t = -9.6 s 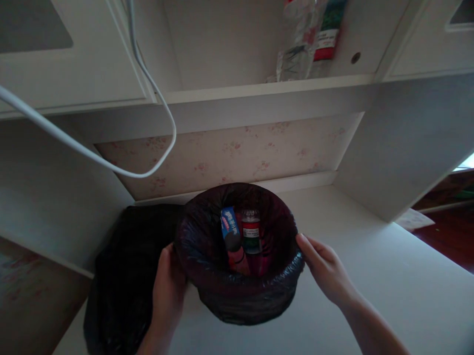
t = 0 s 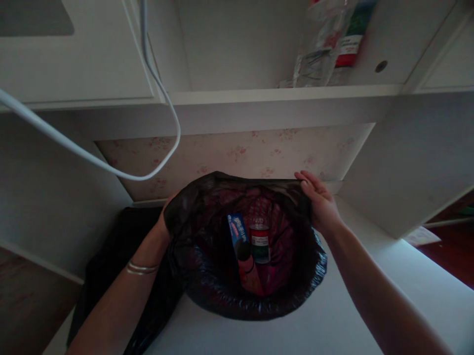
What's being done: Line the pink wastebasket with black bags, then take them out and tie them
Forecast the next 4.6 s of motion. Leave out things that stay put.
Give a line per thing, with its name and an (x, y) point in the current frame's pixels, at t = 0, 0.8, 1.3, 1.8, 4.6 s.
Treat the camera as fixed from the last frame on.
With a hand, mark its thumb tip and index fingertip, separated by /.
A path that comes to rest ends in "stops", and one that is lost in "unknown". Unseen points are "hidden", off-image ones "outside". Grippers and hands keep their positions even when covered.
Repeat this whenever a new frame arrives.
black trash bag: (246, 248) (257, 272) (253, 242) (254, 238) (310, 148)

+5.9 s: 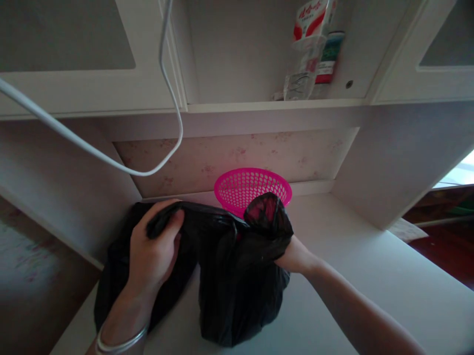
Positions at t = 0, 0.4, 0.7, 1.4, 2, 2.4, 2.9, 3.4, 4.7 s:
black trash bag: (238, 268) (236, 262) (237, 259) (241, 282) (249, 292) (249, 298) (246, 304) (246, 303) (245, 309)
left hand: (183, 210)/(178, 205) (158, 205)/(155, 200) (148, 208)/(138, 199) (222, 230)/(230, 228) (237, 240)/(246, 253) (245, 240)/(234, 239) (253, 267)/(258, 255) (257, 268)/(263, 247) (249, 270)/(253, 258)

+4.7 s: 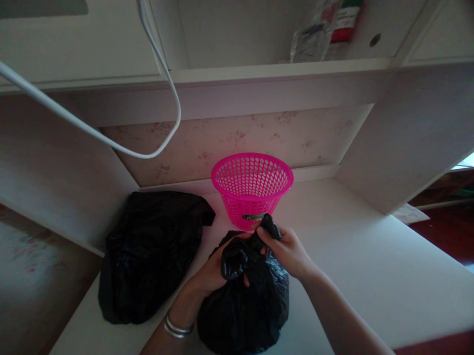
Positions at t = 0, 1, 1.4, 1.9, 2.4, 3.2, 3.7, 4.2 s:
black trash bag: (244, 299) (241, 291) (242, 291) (243, 290) (244, 294) (245, 291) (249, 284) (246, 289)
right hand: (256, 229)/(253, 239) (251, 279)/(244, 275) (263, 263)/(260, 260) (269, 245)/(267, 242) (270, 244)/(267, 243) (253, 288)/(262, 222) (276, 253)/(267, 245) (259, 253)/(255, 239)

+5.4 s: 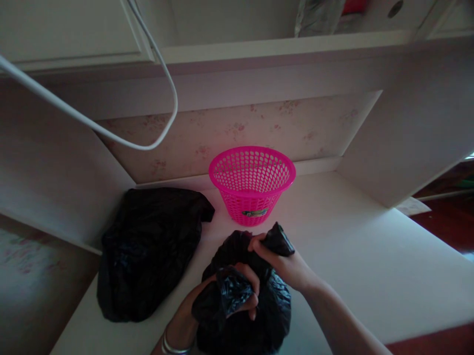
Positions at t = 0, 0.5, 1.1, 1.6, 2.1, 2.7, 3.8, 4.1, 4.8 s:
left hand: (254, 297)/(247, 289) (248, 255)/(246, 247) (238, 260)/(233, 252) (253, 285)/(261, 283) (255, 286)/(261, 294) (252, 290)/(257, 288) (249, 289)/(256, 284) (255, 291)/(262, 285) (249, 288)/(259, 283)
right hand: (252, 241)/(250, 250) (265, 271)/(249, 272) (250, 271)/(253, 273) (260, 266)/(249, 248) (261, 262)/(250, 244) (256, 274)/(238, 266) (270, 231)/(258, 224) (259, 245)/(257, 251) (265, 240)/(256, 251)

